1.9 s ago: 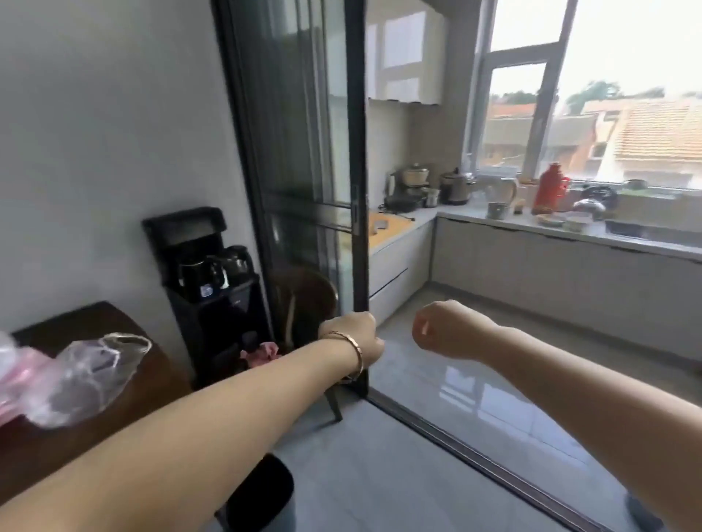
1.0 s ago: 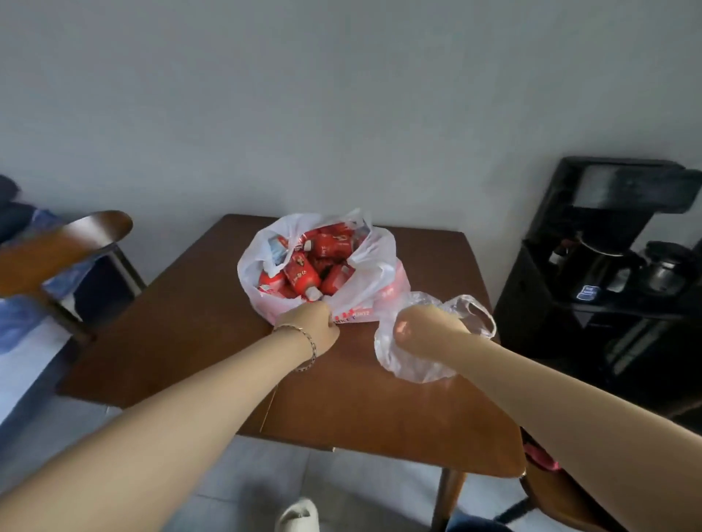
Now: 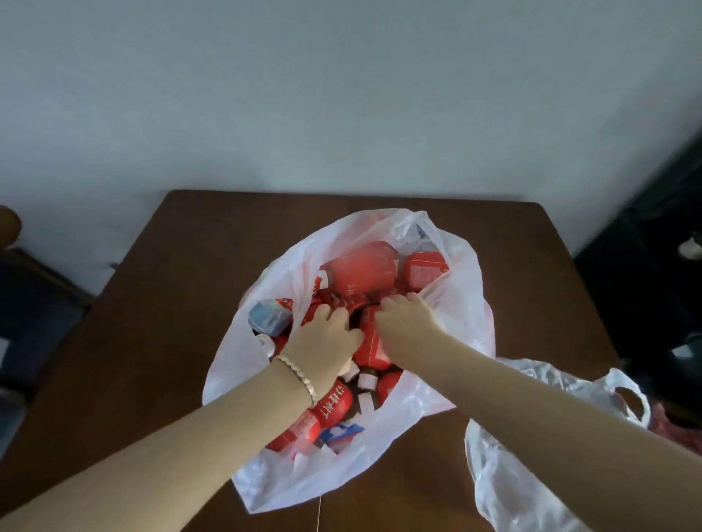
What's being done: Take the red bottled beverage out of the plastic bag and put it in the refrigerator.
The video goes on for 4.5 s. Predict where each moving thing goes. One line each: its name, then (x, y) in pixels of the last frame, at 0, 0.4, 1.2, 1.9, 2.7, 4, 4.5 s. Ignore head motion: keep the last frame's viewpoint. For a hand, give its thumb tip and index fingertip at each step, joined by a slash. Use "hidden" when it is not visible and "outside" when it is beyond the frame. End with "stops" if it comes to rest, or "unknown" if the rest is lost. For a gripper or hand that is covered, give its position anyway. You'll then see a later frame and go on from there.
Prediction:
white plastic shopping bag: (349, 353) (355, 342) (366, 344) stops
red juice bottle: (314, 310) (311, 321) (313, 312) (337, 410) (333, 413) (335, 412) (338, 403)
red juice bottle: hidden hidden (460, 315) (386, 354) (395, 358) (394, 361) (412, 345)
red drink can: hidden hidden hidden hidden hidden (403, 303) (465, 273)
left hand: (351, 354)/(355, 338) (365, 338)/(362, 331) (360, 335)/(356, 327) (407, 382)/(393, 304) (395, 370)/(375, 351) (390, 386)/(371, 358) (418, 334)/(391, 302)
right hand: (382, 323)/(376, 315) (535, 310)/(525, 310) (451, 346)/(448, 329) (372, 355)/(386, 349) (364, 322)/(317, 318) (385, 317)/(412, 273) (441, 307)/(462, 230)

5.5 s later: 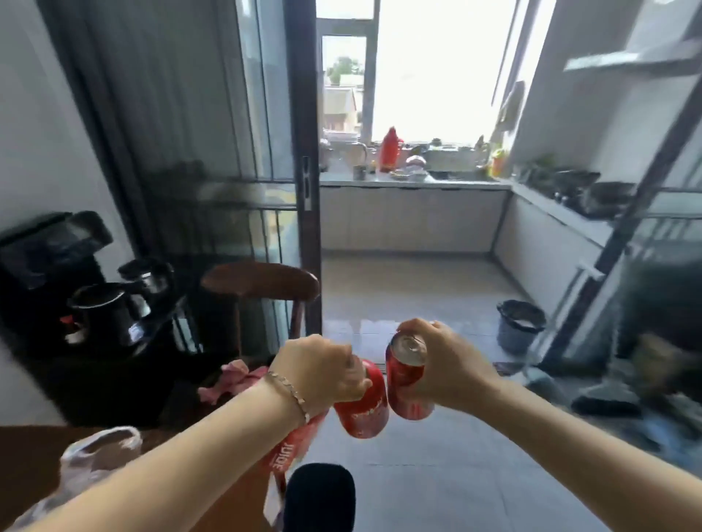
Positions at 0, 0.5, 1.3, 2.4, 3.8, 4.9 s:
red juice bottle: (292, 441) outside outside outside outside outside
red juice bottle: (362, 400) outside outside outside outside outside
red drink can: (409, 375) outside outside outside outside outside
left hand: (372, 366)/(346, 354) outside outside outside outside outside
right hand: (394, 389)/(392, 330) outside outside outside outside outside

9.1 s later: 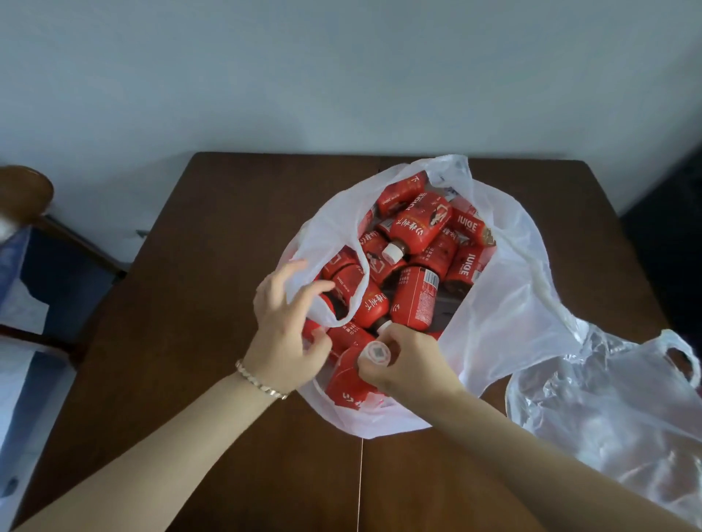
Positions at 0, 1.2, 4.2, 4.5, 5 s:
red juice bottle: (353, 375) (347, 382) hidden (385, 363) (475, 349)
red juice bottle: (415, 298) (414, 300) (406, 358) (417, 333) (599, 320)
red juice bottle: hidden hidden (425, 305) (467, 290) outside
left hand: (331, 320)/(333, 282) (361, 371)/(348, 358) (394, 342)/(385, 311) (419, 304)/(400, 276) (677, 277)/(642, 240)
right hand: (352, 355)/(368, 346) (399, 366)/(393, 340) (415, 288)/(411, 258) (453, 268)/(463, 253) outside

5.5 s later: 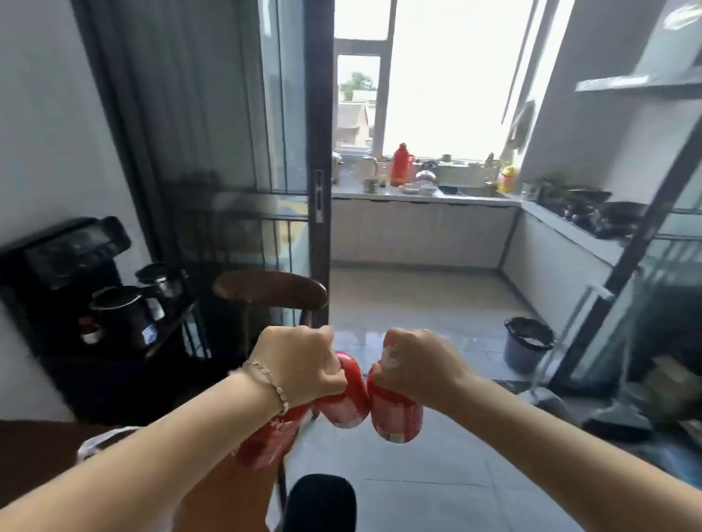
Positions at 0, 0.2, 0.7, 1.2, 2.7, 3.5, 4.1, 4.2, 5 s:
red juice bottle: (270, 434) (509, 399) outside outside outside outside outside outside outside
red juice bottle: (343, 392) (597, 380) outside outside outside outside outside outside outside
red juice bottle: (396, 404) (604, 409) outside outside outside outside outside outside outside
left hand: (342, 356)/(325, 347) (535, 344)/(516, 336) outside outside outside outside outside outside outside
right hand: (380, 356)/(388, 351) (574, 355)/(585, 349) outside outside outside outside outside outside outside

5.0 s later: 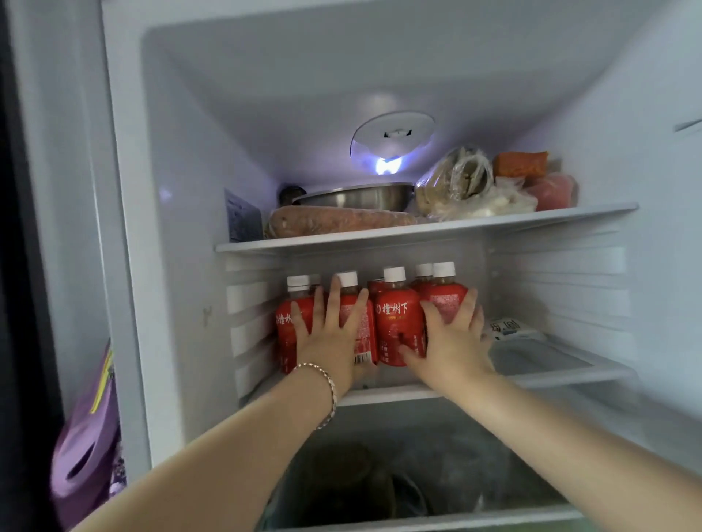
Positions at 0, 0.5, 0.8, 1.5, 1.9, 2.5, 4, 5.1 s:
red juice bottle: (397, 320) (481, 333) hidden hidden hidden hidden hidden hidden
red juice bottle: (446, 304) (543, 329) hidden hidden hidden hidden hidden hidden
red juice bottle: (353, 326) (426, 340) hidden hidden hidden hidden hidden hidden
left hand: (376, 354)/(365, 280) outside unknown
right hand: (394, 348)/(421, 296) outside unknown

